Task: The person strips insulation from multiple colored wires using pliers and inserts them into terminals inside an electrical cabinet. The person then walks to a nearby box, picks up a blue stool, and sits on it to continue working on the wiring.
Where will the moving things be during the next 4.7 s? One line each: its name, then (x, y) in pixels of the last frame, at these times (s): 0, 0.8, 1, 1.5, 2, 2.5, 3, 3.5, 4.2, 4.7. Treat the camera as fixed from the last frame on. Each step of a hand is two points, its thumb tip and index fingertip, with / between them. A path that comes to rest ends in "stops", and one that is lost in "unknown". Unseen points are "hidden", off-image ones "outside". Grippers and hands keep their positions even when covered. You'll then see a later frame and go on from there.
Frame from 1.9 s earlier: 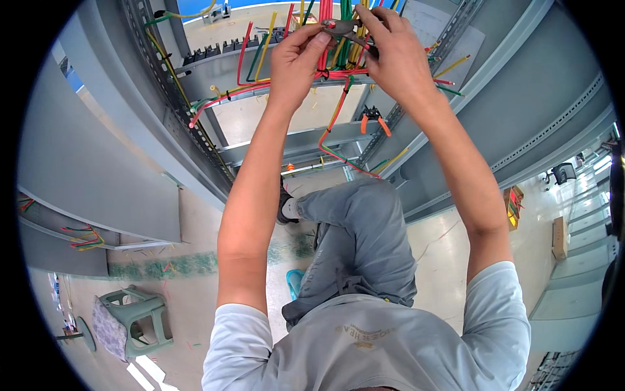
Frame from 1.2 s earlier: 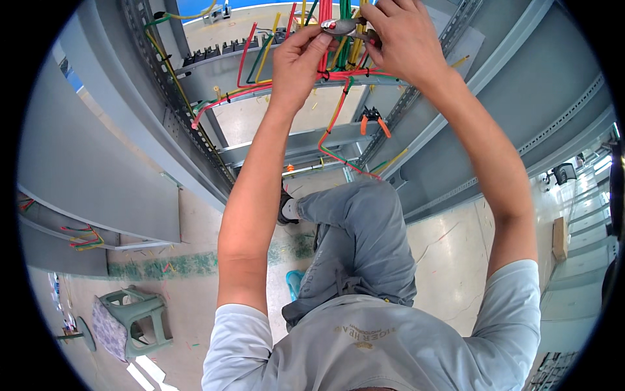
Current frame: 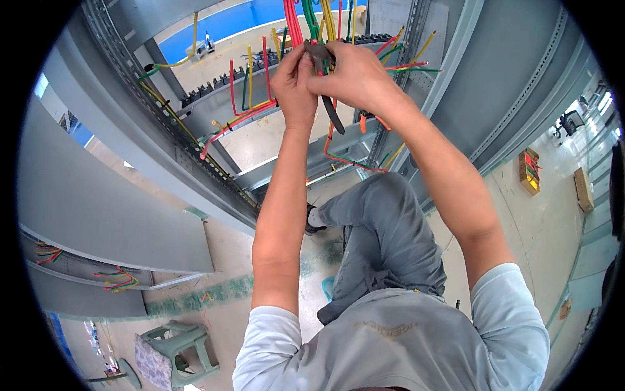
dark-handled cable cutting pliers: (323, 70) (327, 71) (326, 77) (422, 71) (377, 275) (377, 244) (388, 180) (281, 117) (273, 103) (279, 103)
short thick red wire: (313, 45) (313, 51) (311, 53) (306, 50) (294, 62) stops
thick yellow wire: (219, 125) (219, 125) (219, 125) (219, 125) (219, 125) (219, 125) (219, 125) (231, 117) (243, 109) (249, 109)
left hand: (308, 54)/(308, 45) (309, 61)/(308, 51) (310, 62)/(310, 52) (307, 56)/(304, 43) (263, 103)/(243, 92) (237, 88)/(218, 75) (223, 138)/(202, 125) (233, 124)/(232, 114) (246, 117)/(243, 103) (249, 117)/(247, 103)
right hand: (314, 78)/(329, 67) (314, 81)/(334, 78) (320, 66)/(345, 73) (434, 55)/(409, 65) (379, 285)/(367, 290) (376, 253)/(359, 246) (381, 192)/(367, 182) (303, 123)/(283, 79) (289, 109)/(267, 76) (292, 106)/(268, 80)

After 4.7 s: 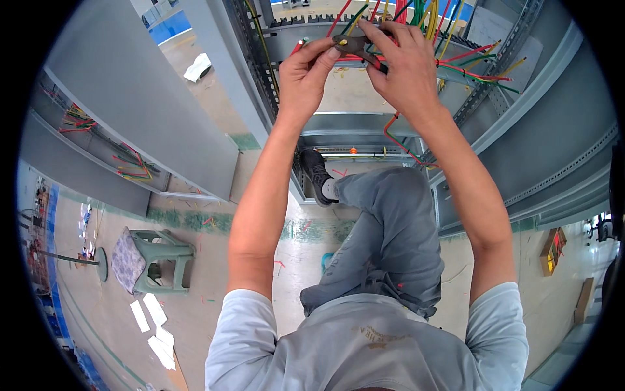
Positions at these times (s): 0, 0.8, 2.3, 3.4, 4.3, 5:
dark-handled cable cutting pliers: (367, 52) (362, 87) (424, 171) (402, 89) (375, 64) (375, 66)
thick yellow wire: (339, 43) (353, 57) (298, 20) (351, 54) (353, 59) (359, 56)
left hand: (336, 51)/(337, 40) (348, 65)/(350, 55) (301, 22)/(304, 17) (349, 60)/(350, 51) stops
right hand: (378, 61)/(366, 27) (348, 103)/(372, 71) (419, 164)/(416, 167) (413, 105)/(406, 61) (379, 68)/(366, 33) (373, 73)/(377, 57)

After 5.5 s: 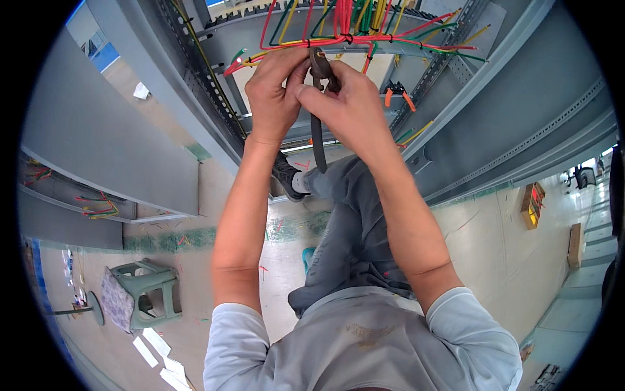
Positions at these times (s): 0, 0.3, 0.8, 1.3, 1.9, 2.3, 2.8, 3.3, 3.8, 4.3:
dark-handled cable cutting pliers: (322, 83) (326, 81) (331, 77) (432, 62) (404, 155) (404, 170) (324, 81) (306, 72) (308, 68) (311, 66)
thick yellow wire: (316, 55) (317, 55) (314, 54) (277, 57) (284, 43) stops
thick green wire: (237, 57) (237, 57) (237, 57) (237, 57) (223, 56) (223, 45) (267, 58) (279, 64) stops
long thick red wire: (232, 68) (232, 68) (232, 68) (232, 68) (232, 68) (232, 68) (250, 65) (265, 71) (273, 72) (272, 71)
left hand: (306, 64)/(308, 51) (306, 64)/(308, 52) (307, 64)/(308, 54) (276, 64)/(278, 52) (234, 67)/(222, 54) (227, 52)/(226, 44) (261, 64)/(261, 54) (274, 71)/(274, 59) (280, 72)/(282, 58) (279, 70)/(282, 56)
right hand: (303, 92)/(322, 87) (310, 90)/(325, 84) (313, 87)/(330, 88) (434, 52)/(435, 61) (409, 152)/(402, 156) (401, 175)/(395, 171) (342, 96)/(328, 48) (312, 74)/(309, 16) (305, 66)/(301, 18) (306, 67)/(297, 28)

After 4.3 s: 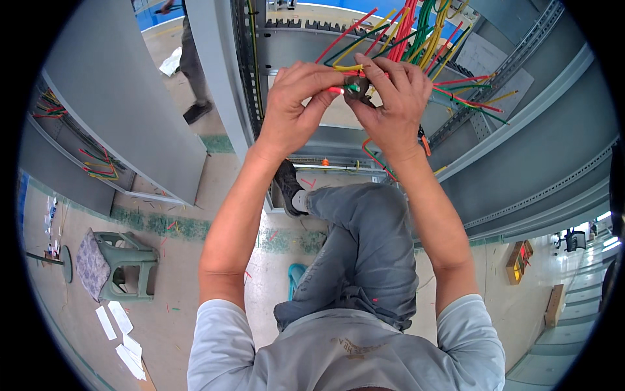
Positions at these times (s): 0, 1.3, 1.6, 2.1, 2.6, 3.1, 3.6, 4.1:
dark-handled cable cutting pliers: (363, 96) (356, 128) (359, 132) (367, 138) (441, 154) (411, 212) (337, 276) (345, 203)
thick green wire: (350, 88) (366, 101) (361, 100) (363, 99) (316, 69) (293, 69) stops
long thick red wire: (334, 91) (338, 107) (336, 106) (342, 108) (297, 84) (287, 92) (297, 89) (300, 93)
left hand: (336, 91)/(343, 79) (343, 104)/(353, 93) (343, 102)/(354, 91) (341, 104)/(356, 94) (319, 84)/(319, 68) (301, 96)/(304, 80) (300, 99)/(306, 88) (306, 98)/(315, 90)
right hand: (357, 95)/(362, 58) (341, 127)/(354, 129) (344, 128)/(350, 132) (359, 128)/(361, 132) (435, 151)/(427, 151) (405, 207)/(399, 209) (333, 284)/(327, 284) (340, 214)/(324, 201)

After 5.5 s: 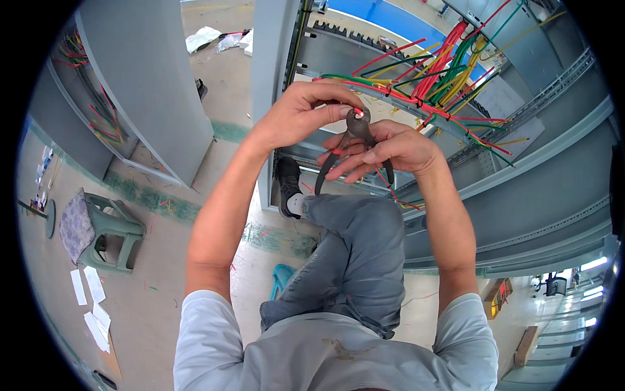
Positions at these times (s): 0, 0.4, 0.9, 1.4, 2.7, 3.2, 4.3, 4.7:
dark-handled cable cutting pliers: (357, 140) (356, 139) (356, 139) (355, 141) (362, 152) (355, 106) (378, 154) (375, 135)
long thick red wire: (355, 110) (355, 114) (359, 115) (361, 113) (378, 116) hidden (372, 130) (358, 117)
left hand: (347, 112)/(359, 108) (345, 115)/(358, 111) (344, 116)/(358, 109) (346, 114)/(358, 108) (364, 116)/(373, 111) (327, 109)/(339, 80) (366, 131)/(374, 129) (352, 116)/(361, 116)
right hand: (369, 160)/(330, 146) (370, 159)/(327, 142) (361, 145)/(328, 148) (359, 141)/(329, 149) (370, 138)/(346, 151) (381, 98)/(363, 80) (376, 161)/(374, 162) (363, 147)/(364, 156)

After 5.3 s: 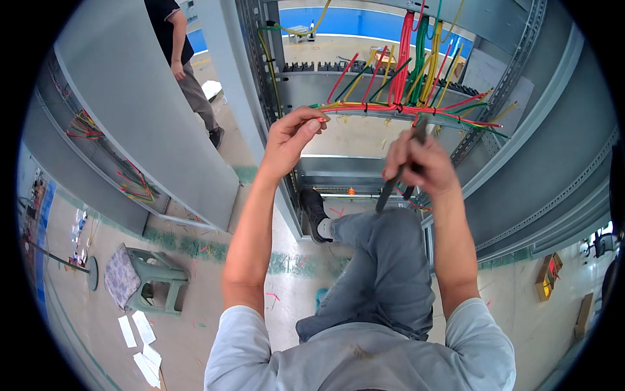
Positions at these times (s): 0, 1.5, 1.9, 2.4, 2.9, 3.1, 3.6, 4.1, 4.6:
dark-handled cable cutting pliers: (410, 153) (389, 218) (390, 216) (385, 217) (382, 204) (388, 207) (385, 214) (377, 225) (342, 244)
thick yellow wire: (337, 105) (337, 105) (327, 75) hidden hidden hidden hidden hidden hidden
thick green wire: (317, 106) (308, 81) hidden hidden hidden hidden hidden hidden hidden
long thick red wire: (320, 120) (300, 111) stops
left hand: (318, 124)/(325, 121) (332, 86)/(324, 85) (326, 72)/(318, 77) (323, 86)/(316, 83) (364, 223)/(366, 223) (376, 223)/(380, 226) (371, 233)/(383, 233) (375, 248)/(380, 240) (346, 254)/(347, 249)
right hand: (412, 145)/(405, 165) (383, 213)/(376, 220) (383, 211)/(376, 218) (378, 214)/(370, 219) (393, 201)/(380, 206) (391, 211)/(380, 208) (377, 233)/(366, 223) (367, 241)/(357, 232) (373, 240)/(366, 224)

